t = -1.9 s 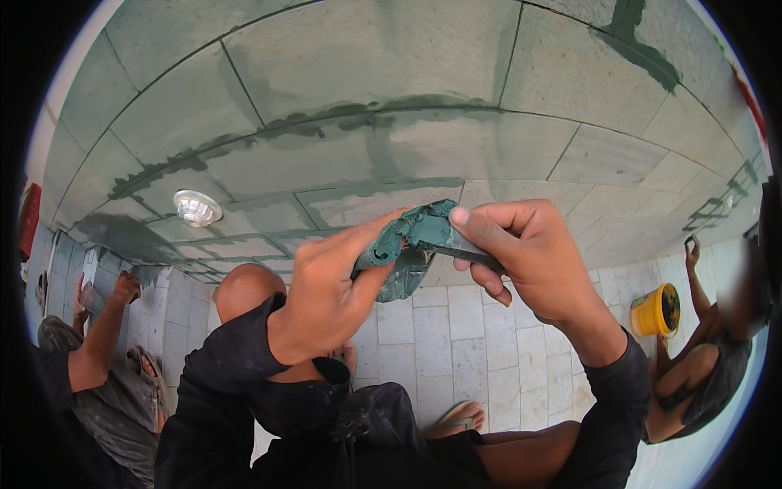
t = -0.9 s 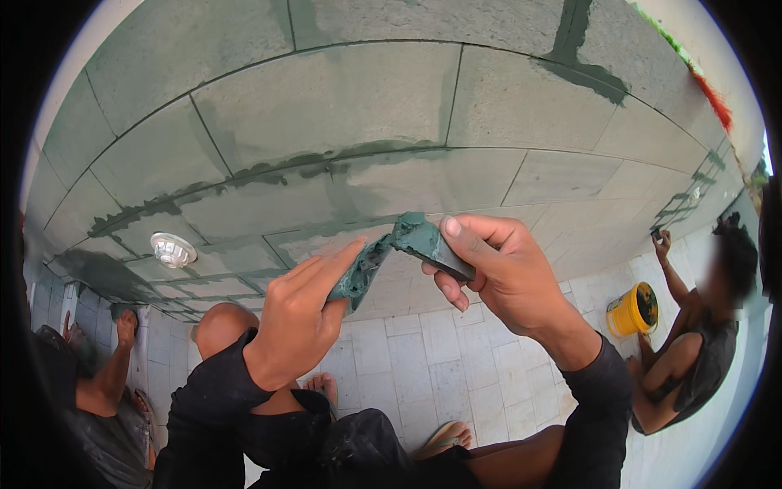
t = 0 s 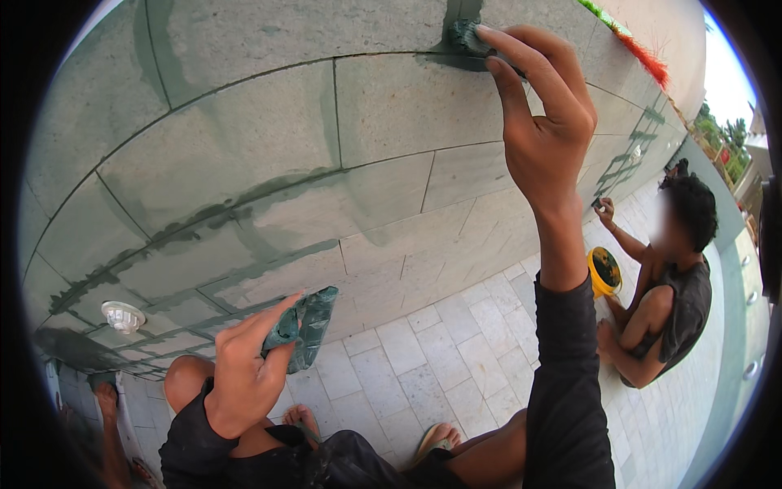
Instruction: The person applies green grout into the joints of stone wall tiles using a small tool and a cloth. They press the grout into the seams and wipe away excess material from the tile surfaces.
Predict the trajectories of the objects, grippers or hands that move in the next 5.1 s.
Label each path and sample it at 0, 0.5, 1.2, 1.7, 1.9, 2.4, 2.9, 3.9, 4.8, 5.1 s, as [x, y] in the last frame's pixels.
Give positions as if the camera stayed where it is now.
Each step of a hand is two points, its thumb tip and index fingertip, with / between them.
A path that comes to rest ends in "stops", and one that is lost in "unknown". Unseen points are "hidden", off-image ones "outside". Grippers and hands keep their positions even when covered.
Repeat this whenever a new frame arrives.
small dark rubber grout spreader: [479, 44] [498, 61] [479, 79] [473, 93] [445, 83] [433, 97] [383, 99] [376, 105] [385, 94] [355, 88]
plastic sheet with green grout: [307, 326] [308, 327] [313, 329] [315, 340] [301, 341] [296, 341] stops
left hand: [287, 336]/[293, 302] [288, 335]/[296, 301] [285, 344]/[302, 295] [287, 357]/[306, 302] [280, 354]/[290, 307] [278, 346]/[283, 309] stops
right hand: [496, 64]/[485, 34] [497, 70]/[490, 45] [497, 80]/[485, 65] [477, 93]/[502, 61] [442, 95]/[469, 62] [426, 104]/[448, 74] [410, 61]/[412, 77] [363, 102]/[379, 67] [380, 107]/[411, 71] [346, 95]/[360, 52]

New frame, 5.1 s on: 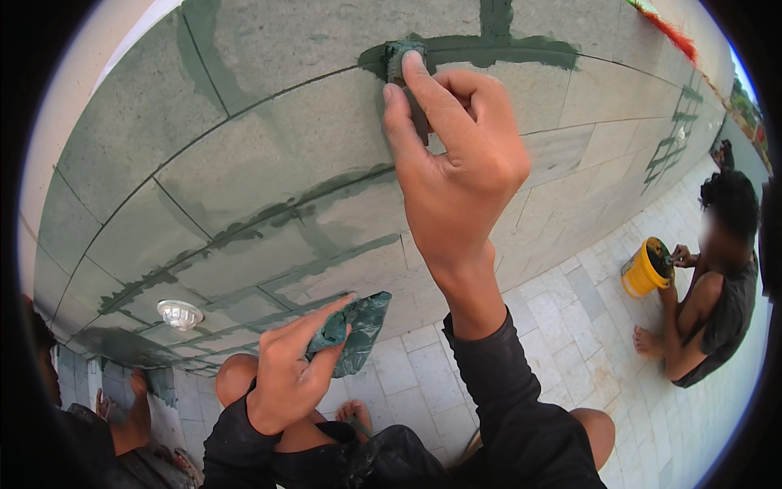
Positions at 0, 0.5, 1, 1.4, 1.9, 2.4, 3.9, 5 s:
small dark rubber grout spreader: [406, 88] [385, 116] [486, 103] [490, 85] [473, 90] [363, 102] [486, 167] [448, 169]
plastic sheet with green grout: [357, 331] [360, 332] [358, 330] [358, 328] [360, 327] [353, 327] [348, 327] [336, 321]
left hand: [337, 338]/[347, 296] [341, 340]/[351, 300] [342, 336]/[348, 299] [342, 332]/[347, 299] [344, 332]/[348, 297] [336, 332]/[341, 299] [329, 334]/[333, 301] [323, 323]/[320, 299]
right hand: [398, 95]/[405, 53] [397, 80]/[404, 68] [498, 95]/[505, 78] [481, 97]/[497, 64] [467, 95]/[486, 66] [369, 108]/[370, 96] [478, 175]/[493, 157] [448, 175]/[455, 157]

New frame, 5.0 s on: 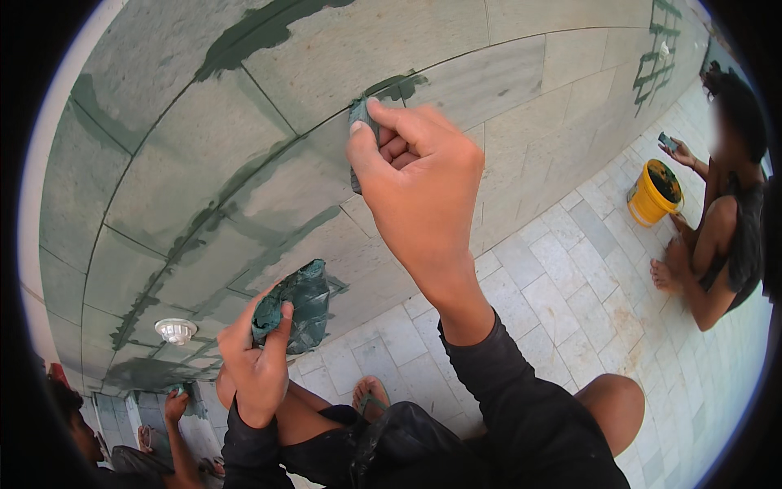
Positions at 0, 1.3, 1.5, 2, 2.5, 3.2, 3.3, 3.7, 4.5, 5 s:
small dark rubber grout spreader: [363, 122] [292, 281] [288, 285] [297, 288] [300, 269] [303, 281] [306, 282] [305, 288] [424, 131] [403, 120]
plastic sheet with green grout: [297, 308] [266, 284] [261, 281] [272, 278] [273, 289] [271, 282] [271, 283] [271, 284] [293, 308] [294, 308]
left hand: [283, 313]/[277, 289] [259, 294]/[252, 272] [259, 298]/[246, 259] [272, 307]/[251, 253] [267, 302]/[252, 266] [263, 310]/[253, 259] [261, 310]/[252, 259] [257, 308]/[250, 258] [261, 323]/[264, 283] [263, 324]/[267, 281]
right hand: [363, 130]/[369, 107] [294, 260]/[289, 254] [286, 266]/[283, 263] [290, 262]/[284, 269] [302, 256]/[297, 245] [299, 266]/[294, 267] [300, 268]/[295, 270] [298, 270]/[293, 275] [442, 129]/[424, 113] [386, 146]/[410, 127]

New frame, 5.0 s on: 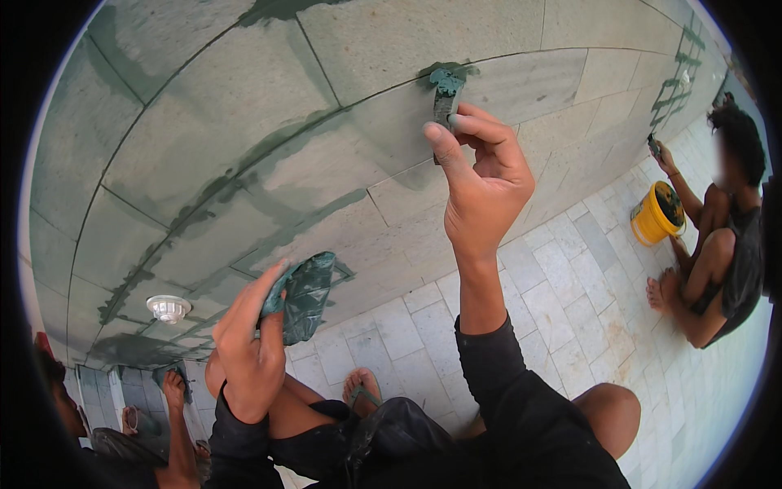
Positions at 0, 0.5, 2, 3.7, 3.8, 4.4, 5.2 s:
small dark rubber grout spreader: [445, 110] [426, 108] [469, 102] [384, 104] [363, 118] [399, 130] [378, 126]
plastic sheet with green grout: [304, 295] [302, 299] [311, 305] [312, 307] [307, 303] [305, 307] [292, 307]
left hand: [268, 310]/[278, 263] [266, 312]/[276, 270] [276, 309]/[282, 273] [275, 317]/[284, 276] [272, 314]/[279, 275] [268, 320]/[275, 277] [258, 313]/[259, 275]
right hand: [425, 134]/[450, 118] [408, 123]/[430, 94] [455, 107]/[466, 84] [380, 110]/[394, 92] [361, 129]/[374, 104] [394, 132]/[404, 100] [374, 136]/[376, 107]

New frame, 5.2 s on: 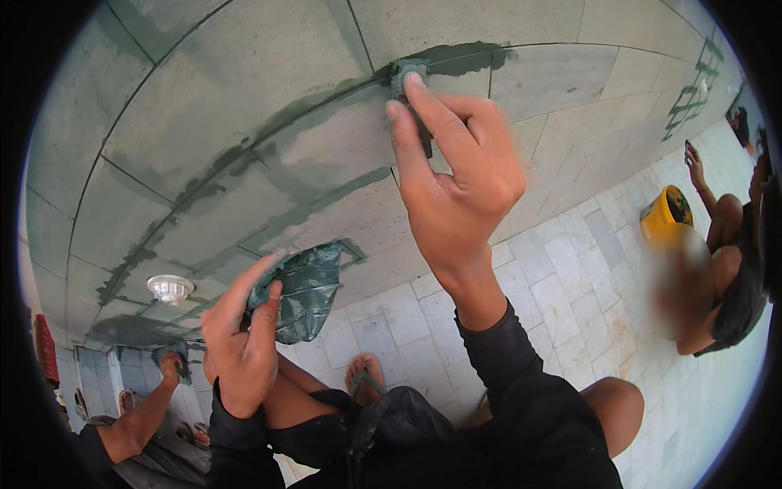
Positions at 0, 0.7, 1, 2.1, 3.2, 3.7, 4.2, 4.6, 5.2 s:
small dark rubber grout spreader: [411, 100] [368, 114] [392, 109] [380, 104] [370, 105] [396, 107] [354, 145] [480, 120] [441, 142]
plastic sheet with green grout: [303, 291] [286, 281] [271, 279] [271, 274] [268, 266] [267, 269] [265, 271] [264, 273] [316, 280]
left hand: [266, 297]/[269, 256] [248, 282]/[241, 247] [234, 281]/[227, 247] [233, 272]/[226, 238] [231, 266]/[225, 233] [229, 268]/[224, 238] [228, 269]/[225, 241] [225, 271]/[228, 247] [283, 268]/[291, 250]
right hand: [404, 111]/[412, 79] [352, 125]/[366, 98] [383, 115]/[388, 82] [379, 120]/[376, 89] [380, 129]/[381, 96] [408, 128]/[413, 97] [343, 133]/[345, 101] [484, 111]/[485, 86] [458, 146]/[451, 107]

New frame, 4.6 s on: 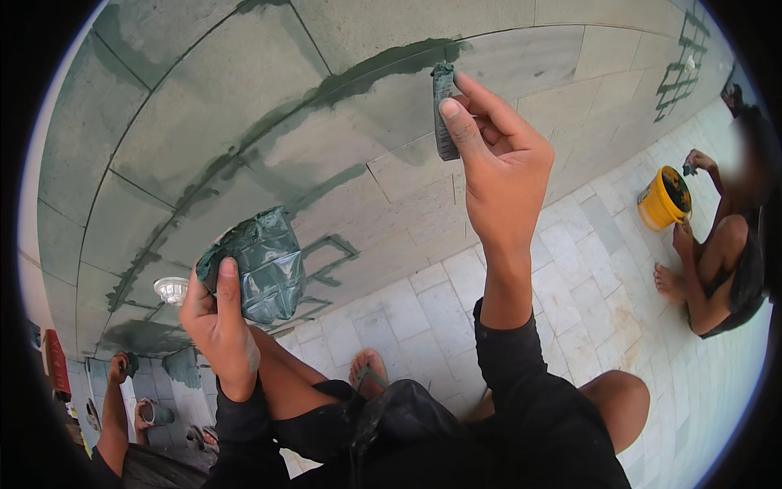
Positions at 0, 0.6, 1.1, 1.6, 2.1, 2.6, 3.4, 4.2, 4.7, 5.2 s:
small dark rubber grout spreader: [445, 112] [409, 136] [472, 68] [468, 64] [478, 77] [470, 110] [481, 96] [341, 245] [332, 263] [341, 267]
plastic sheet with green grout: [259, 265] [305, 270] [289, 286] [288, 287] [280, 290] [282, 288] [292, 286] [302, 267] [294, 264] [302, 264]
left hand: [224, 264]/[227, 243] [274, 259]/[283, 244] [251, 276]/[258, 270] [249, 280]/[250, 262] [242, 284]/[244, 266] [243, 281]/[244, 264] [254, 279]/[254, 262] [285, 273]/[286, 234] [282, 276]/[279, 230] [288, 283]/[290, 236]
right hand: [446, 103]/[449, 80] [423, 138]/[418, 103] [481, 77]/[471, 51] [485, 75]/[467, 48] [474, 85]/[471, 46] [469, 114]/[460, 85] [482, 98]/[480, 67] [347, 223]/[331, 220] [331, 240]/[315, 247] [335, 238]/[317, 260]

